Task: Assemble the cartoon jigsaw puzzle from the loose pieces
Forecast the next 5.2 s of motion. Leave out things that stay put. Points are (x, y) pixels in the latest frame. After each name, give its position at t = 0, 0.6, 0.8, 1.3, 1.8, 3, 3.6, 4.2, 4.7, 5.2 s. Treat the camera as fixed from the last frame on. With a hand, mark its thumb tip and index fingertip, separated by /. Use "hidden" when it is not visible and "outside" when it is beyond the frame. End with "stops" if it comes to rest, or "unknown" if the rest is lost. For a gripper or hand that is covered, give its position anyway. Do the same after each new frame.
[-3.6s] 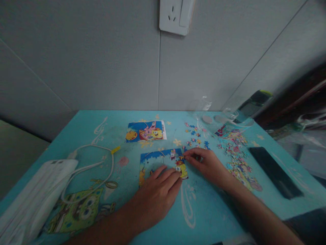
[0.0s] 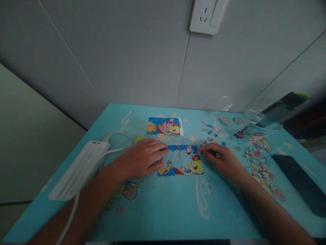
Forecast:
small dark multicolored jigsaw piece: (199, 152) (198, 151) (195, 153) (195, 152) (199, 148) (192, 156) (200, 155) (199, 148) (196, 151) (197, 150)
left hand: (163, 164)/(170, 153) (161, 174)/(168, 154) (161, 173)/(168, 154) (161, 167)/(169, 153) (159, 158)/(169, 152) (157, 155)/(167, 153) stops
right hand: (205, 153)/(199, 151) (200, 152)/(197, 152) (200, 154)/(196, 155) (200, 154)/(195, 154) (204, 149)/(200, 149) (196, 158)/(192, 158) (205, 155)/(199, 154) (202, 149)/(198, 146) (199, 152)/(195, 150) (201, 152)/(196, 150)

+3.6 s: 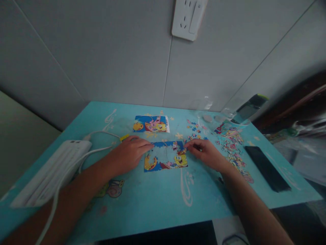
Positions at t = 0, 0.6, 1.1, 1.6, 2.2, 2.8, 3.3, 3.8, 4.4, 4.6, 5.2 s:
small dark multicolored jigsaw piece: (184, 149) (183, 143) (181, 146) (182, 145) (180, 145) (178, 145) (178, 145) (178, 145) (180, 146) stops
right hand: (188, 148)/(184, 148) (186, 144)/(183, 141) (183, 147)/(180, 146) (185, 146)/(181, 146) (185, 145)/(179, 146) (183, 145)/(177, 144) (183, 146)/(176, 144) (183, 146)/(176, 144) (184, 147)/(178, 146) (184, 147)/(179, 146) (186, 148)/(180, 147)

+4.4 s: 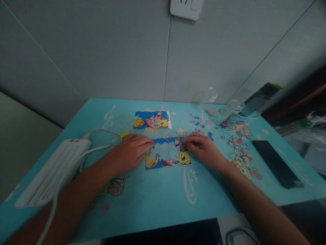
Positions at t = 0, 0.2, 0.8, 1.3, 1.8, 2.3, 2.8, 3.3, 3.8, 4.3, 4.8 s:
small dark multicolored jigsaw piece: (182, 143) (183, 143) (184, 143) (186, 144) (186, 144) (186, 144) (186, 144) (186, 145) (186, 145) (194, 157) (194, 158)
right hand: (187, 143)/(181, 142) (188, 143)/(181, 143) (189, 145)/(183, 143) (190, 146)/(186, 145) (190, 147)/(185, 145) (190, 146)/(186, 145) (190, 147)/(186, 145) (190, 147)/(185, 146) (190, 147)/(185, 145) (200, 156)/(195, 157) (204, 137)/(201, 137)

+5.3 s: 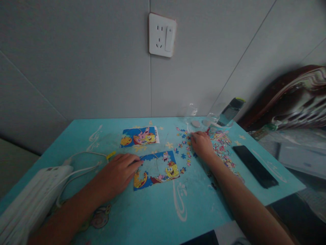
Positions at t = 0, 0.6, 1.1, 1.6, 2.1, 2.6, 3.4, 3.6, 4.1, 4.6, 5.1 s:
small pink patterned jigsaw piece: hidden hidden hidden (189, 138) (191, 138) (191, 139) (187, 140) (185, 141) (172, 156) (169, 158) (169, 159)
right hand: (193, 138)/(191, 135) (193, 136)/(192, 134) (193, 136)/(191, 134) (190, 138)/(190, 136) (193, 139)/(191, 135) (193, 139)/(192, 137) (189, 139)/(187, 142) (187, 141)/(185, 142) (173, 156)/(170, 156) (172, 158)/(168, 157) (171, 158)/(168, 157)

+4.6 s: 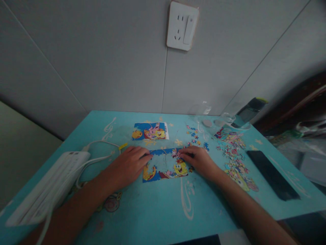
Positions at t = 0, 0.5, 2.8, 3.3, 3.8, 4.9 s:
small red and blue jigsaw piece: hidden hidden hidden (188, 149) (190, 148) (197, 139)
right hand: (181, 155)/(177, 154) (180, 156)/(177, 154) (191, 158)/(191, 157) (192, 155)/(189, 156) (194, 153)/(189, 151) (200, 140)/(197, 138)

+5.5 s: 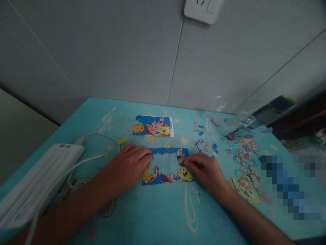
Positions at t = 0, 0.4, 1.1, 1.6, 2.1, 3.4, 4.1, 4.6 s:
small red and blue jigsaw piece: (182, 162) (187, 158) (180, 164) (180, 164) (179, 164) (178, 164) (179, 166) (160, 175)
right hand: (187, 163)/(182, 162) (191, 160)/(186, 158) (185, 166)/(180, 162) (185, 166)/(180, 162) (184, 167)/(179, 162) (184, 165)/(179, 162) (183, 167)/(182, 166) (166, 173)/(162, 176)

